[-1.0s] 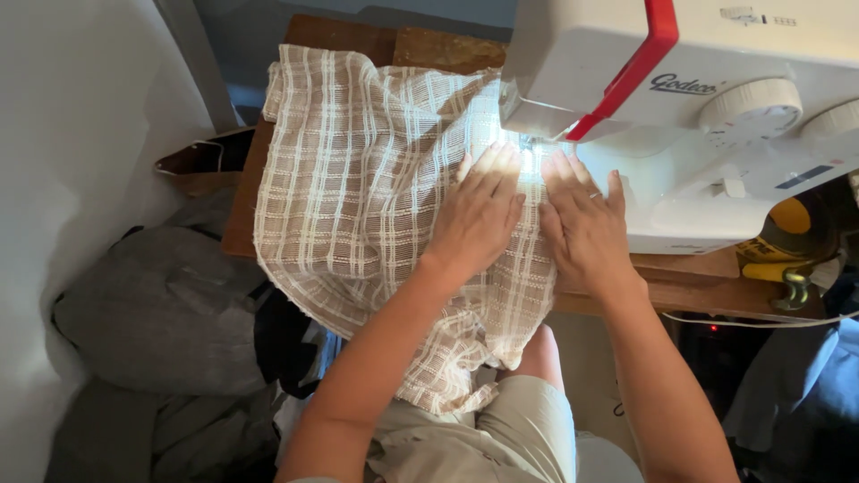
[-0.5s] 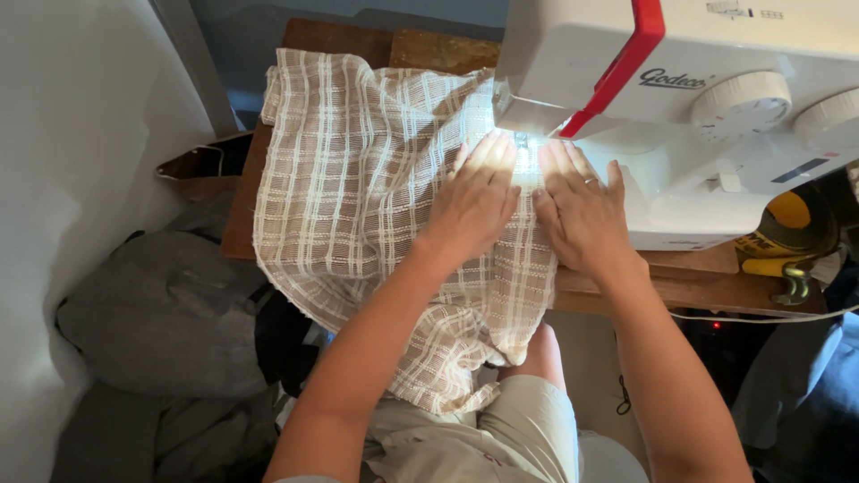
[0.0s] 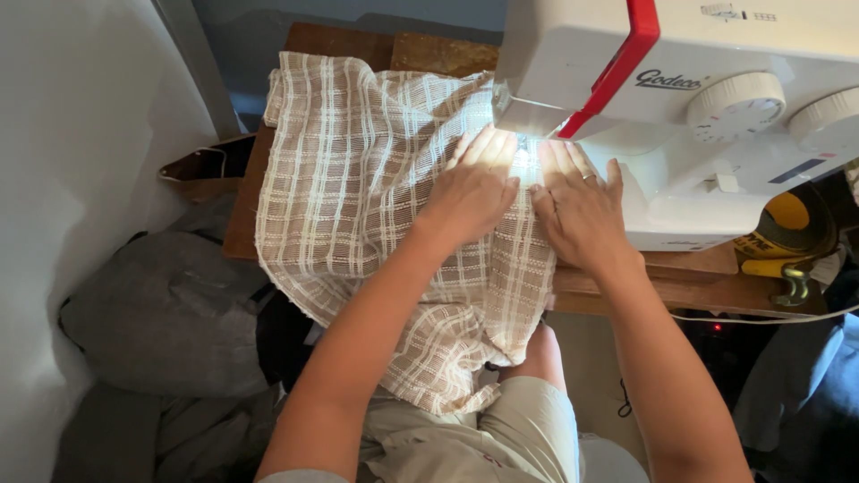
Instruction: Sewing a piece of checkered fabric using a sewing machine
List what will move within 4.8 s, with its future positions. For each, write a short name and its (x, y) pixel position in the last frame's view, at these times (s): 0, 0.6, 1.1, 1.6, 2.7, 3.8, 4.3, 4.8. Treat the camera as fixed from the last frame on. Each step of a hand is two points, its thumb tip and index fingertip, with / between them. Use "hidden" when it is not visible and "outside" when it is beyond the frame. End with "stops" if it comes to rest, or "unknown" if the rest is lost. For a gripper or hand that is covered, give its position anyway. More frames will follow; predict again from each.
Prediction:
left hand: (516, 183)/(496, 192) (516, 195)/(488, 187) (527, 210)/(490, 168) (528, 198)/(484, 183) (520, 264)/(511, 259) (500, 262)/(501, 262) (543, 273)/(539, 260) (525, 276)/(521, 273)
right hand: (532, 188)/(541, 158) (547, 178)/(547, 158) (550, 168)/(545, 158) (551, 162)/(548, 167) (566, 193)/(540, 175) (550, 188)/(542, 174) stops

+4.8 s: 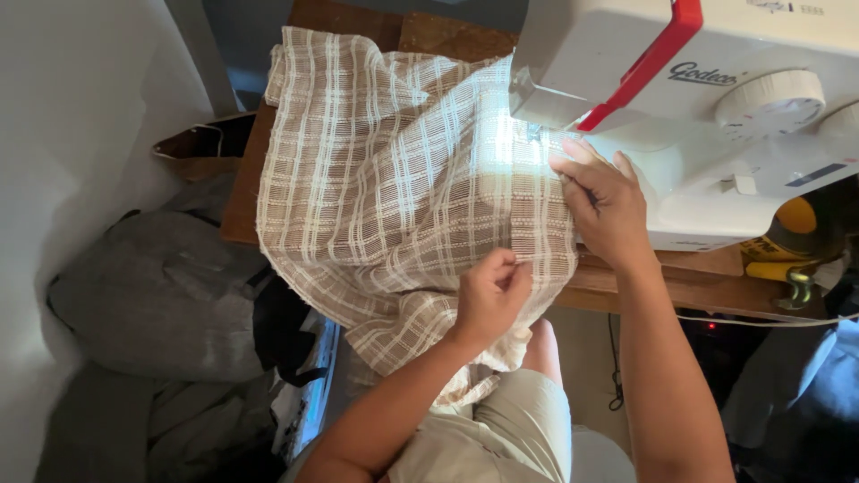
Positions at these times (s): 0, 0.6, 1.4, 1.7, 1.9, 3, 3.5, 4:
brown and white checkered fabric: (412, 201) (409, 199) (408, 201) (405, 201) (404, 201) (401, 188) stops
left hand: (530, 270)/(526, 267) (517, 203)/(504, 151) (527, 187)/(510, 177) (517, 186)/(507, 159) (521, 182)/(503, 165) (541, 201)/(503, 140) (537, 193)/(496, 130) (521, 196)/(483, 136)
right hand: (563, 181)/(552, 168) (564, 182)/(551, 164) (549, 183)/(554, 168) (544, 180)/(551, 165) (544, 177)/(550, 164) (554, 163)/(555, 137) (557, 154)/(556, 156) (559, 146)/(561, 164)

